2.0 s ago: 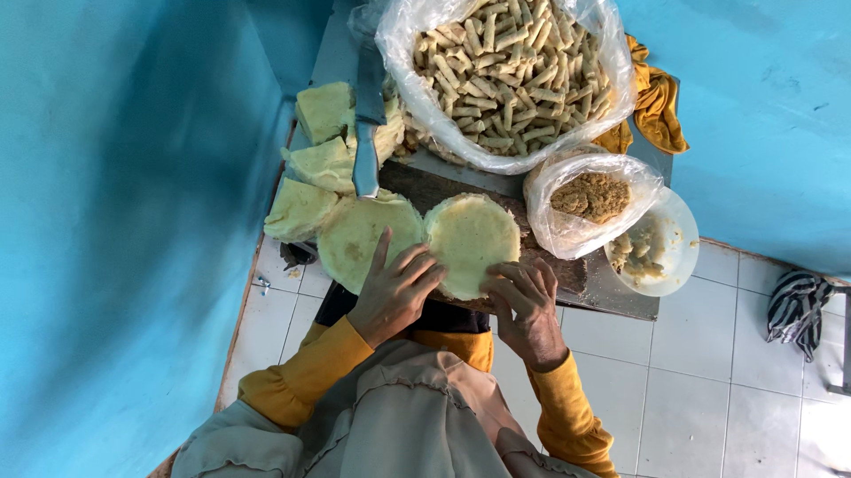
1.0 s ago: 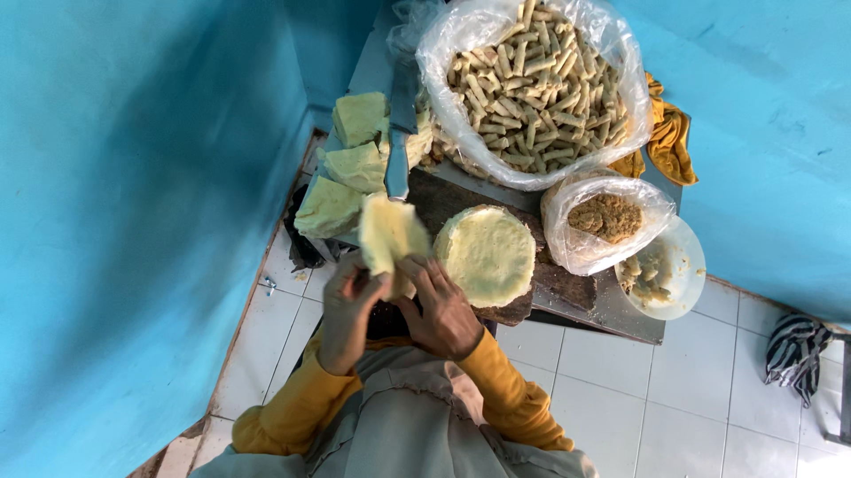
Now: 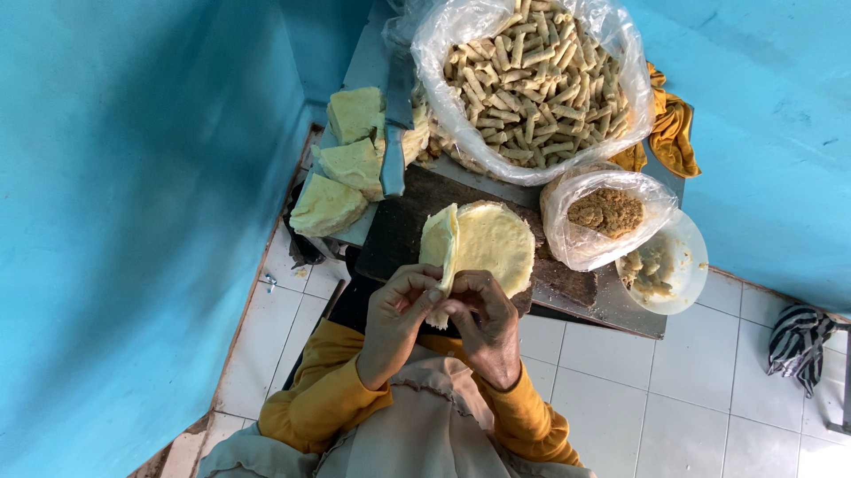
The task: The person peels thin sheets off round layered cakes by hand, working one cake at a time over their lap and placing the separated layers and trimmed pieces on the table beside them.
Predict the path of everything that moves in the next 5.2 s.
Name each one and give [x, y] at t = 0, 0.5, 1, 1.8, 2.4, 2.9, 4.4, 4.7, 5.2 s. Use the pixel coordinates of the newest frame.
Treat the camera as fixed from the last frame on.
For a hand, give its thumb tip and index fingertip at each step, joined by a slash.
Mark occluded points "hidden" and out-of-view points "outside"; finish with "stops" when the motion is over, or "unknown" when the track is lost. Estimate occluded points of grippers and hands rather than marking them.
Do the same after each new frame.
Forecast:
thin stack of round pale yellow pastry sheets: [440, 258] [437, 263] [435, 266] [438, 267] [434, 269] [431, 272] [425, 280] [416, 287] [399, 295]
left hand: [436, 292]/[442, 291] [442, 302]/[431, 274] [437, 296]/[438, 283] [438, 297]/[444, 283] [433, 293]/[432, 280] [429, 289]/[432, 278] [424, 288]/[419, 267] [405, 285]/[416, 285] [375, 293]/[389, 282]
right hand: [445, 304]/[451, 288] [453, 297]/[453, 293] [452, 298]/[450, 291] [453, 297]/[455, 289] [458, 299]/[454, 291] [451, 294]/[453, 280] [475, 274]/[467, 265] [446, 288]/[449, 274] [452, 295]/[454, 280]

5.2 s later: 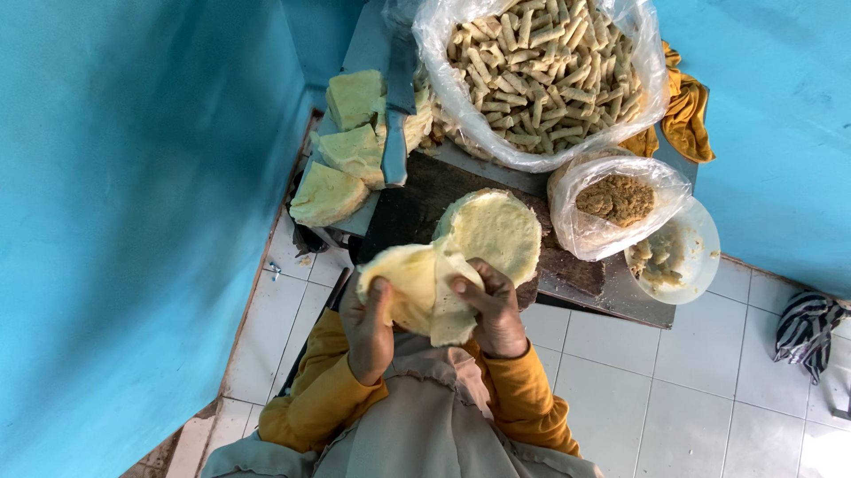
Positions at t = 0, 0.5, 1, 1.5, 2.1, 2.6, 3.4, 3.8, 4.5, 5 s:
thin stack of round pale yellow pastry sheets: [403, 284] [336, 294] [404, 310] [417, 304] [424, 305] [413, 301] [406, 307] [410, 309] [432, 318] [462, 302]
single round pale yellow pastry sheet: [455, 295] [528, 282] [487, 234] [490, 236] [573, 176] [490, 239] [483, 243] [483, 240] [490, 236] [490, 236]
left hand: [378, 283]/[392, 272] [288, 273]/[301, 267] [462, 308]/[462, 254] [467, 297]/[460, 262] [458, 296]/[451, 263] [462, 299]/[468, 250] [454, 304]/[457, 257] [459, 307]/[462, 260] [458, 310]/[466, 264] [425, 266]/[443, 270]
right hand: [456, 285]/[458, 269] [541, 271]/[533, 264] [511, 227]/[512, 213] [525, 232]/[526, 223] [589, 187]/[580, 177] [495, 284]/[484, 269] [481, 211]/[477, 195] [495, 229]/[490, 207] [515, 279]/[511, 270] [507, 282]/[501, 272]

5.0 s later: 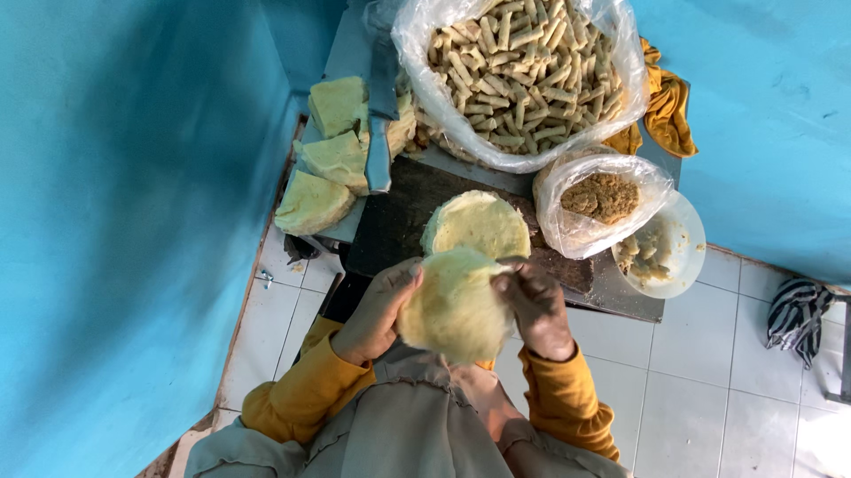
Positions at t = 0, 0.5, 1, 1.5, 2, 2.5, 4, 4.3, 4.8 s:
thin stack of round pale yellow pastry sheets: [455, 304] [461, 326] [453, 285] [443, 297] [434, 286] [348, 284] [412, 308] stops
single round pale yellow pastry sheet: hidden hidden hidden hidden [472, 279] [572, 258] [479, 244] stops
left hand: [416, 270]/[435, 273] [455, 301]/[461, 305] [453, 309]/[449, 295] [442, 294]/[435, 262] [429, 288]/[434, 277] [315, 280]/[325, 266] [450, 288]/[454, 275] [453, 292]/[457, 270] [453, 288]/[454, 277]
right hand: [499, 283]/[493, 272] [477, 291]/[478, 266] [474, 299]/[468, 285] [485, 296]/[472, 284] [478, 282]/[478, 263] [597, 237]/[578, 229] [523, 228]/[526, 223] [526, 236]/[537, 216] [487, 213]/[486, 201]

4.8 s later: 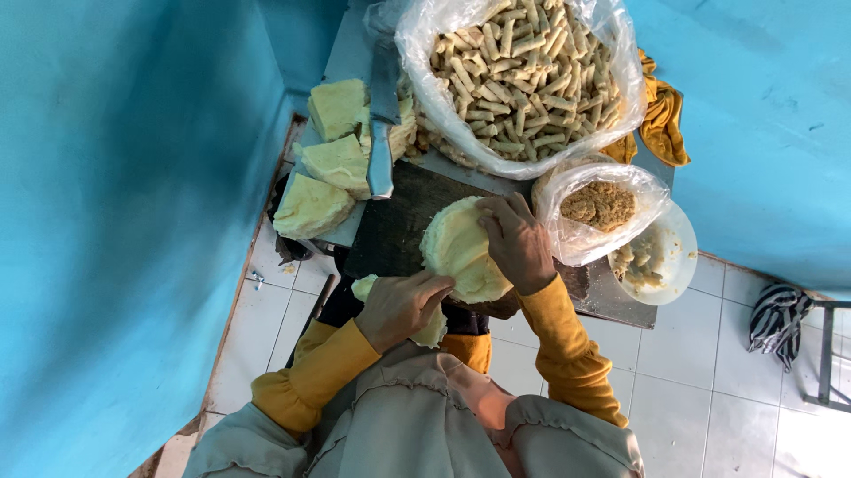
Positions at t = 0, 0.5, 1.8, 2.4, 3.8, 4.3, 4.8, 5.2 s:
thin stack of round pale yellow pastry sheets: [406, 312] [415, 318] [396, 324] [392, 318] [460, 305] [414, 299] [427, 291] [451, 328]
left hand: [450, 293]/[451, 282] [455, 301]/[461, 285] [448, 307]/[455, 272] [442, 296]/[445, 264] [430, 291]/[445, 284] [381, 259]/[414, 254] [411, 279]/[404, 238] [439, 318]/[451, 277]
right hand: [484, 218]/[483, 205] [485, 204]/[484, 201] [478, 293]/[480, 258] [504, 286]/[503, 273] [507, 269]/[506, 262] [478, 292]/[469, 287] [483, 312]/[474, 287] [469, 323]/[467, 305]

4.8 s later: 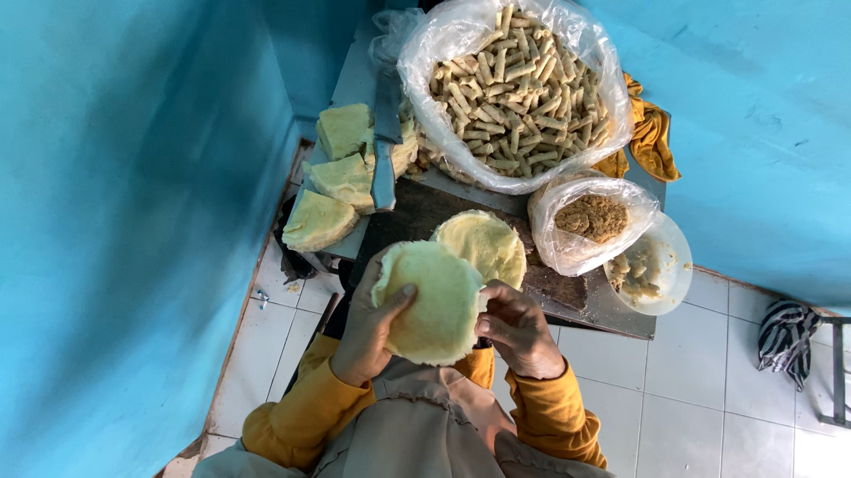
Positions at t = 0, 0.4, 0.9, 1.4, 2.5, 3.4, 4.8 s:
thin stack of round pale yellow pastry sheets: [429, 303] [453, 338] [447, 306] [444, 310] [449, 304] [439, 301] [392, 298]
left hand: [413, 290]/[407, 251] [441, 328]/[452, 289] [432, 308]/[447, 309] [419, 307]/[443, 305] [434, 319]/[442, 287] [435, 328]/[436, 303] [352, 307]/[369, 284]
right hand: [484, 323]/[475, 299] [471, 334]/[468, 316] [457, 336]/[462, 317] [460, 347]/[462, 324] [483, 326]/[480, 315] [459, 307]/[456, 299] [536, 261]/[534, 253]

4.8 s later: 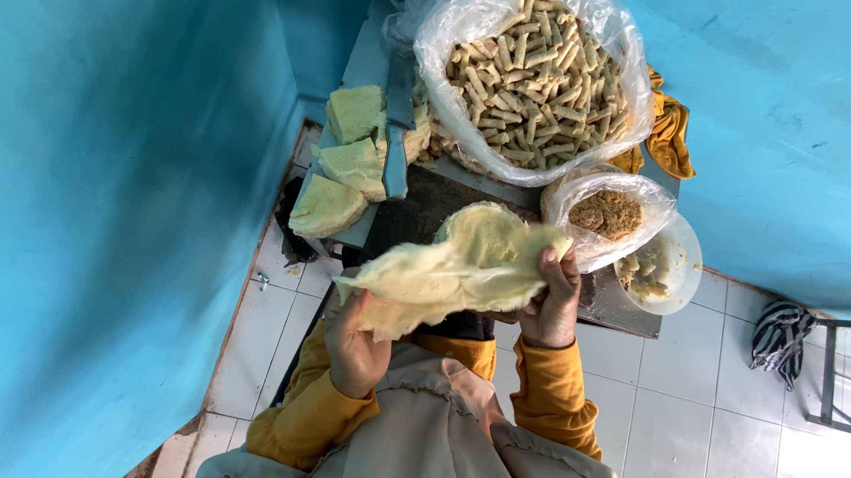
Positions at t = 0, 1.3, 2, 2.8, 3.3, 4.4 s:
thin stack of round pale yellow pastry sheets: [396, 287] [410, 354] [397, 334] [416, 355] [449, 364] [427, 354]
single round pale yellow pastry sheet: [505, 270] [483, 277] [471, 292] [484, 271] [494, 264] [484, 252]
left hand: [356, 295]/[373, 272] [439, 306]/[455, 284] [451, 286]/[444, 277] [443, 292]/[444, 287] [463, 300]/[463, 294] [464, 319]/[457, 270]
right hand: [543, 256]/[542, 247] [503, 267]/[499, 243] [473, 298]/[470, 276] [525, 253]/[517, 242] [519, 235]/[513, 226] [492, 292]/[500, 270]

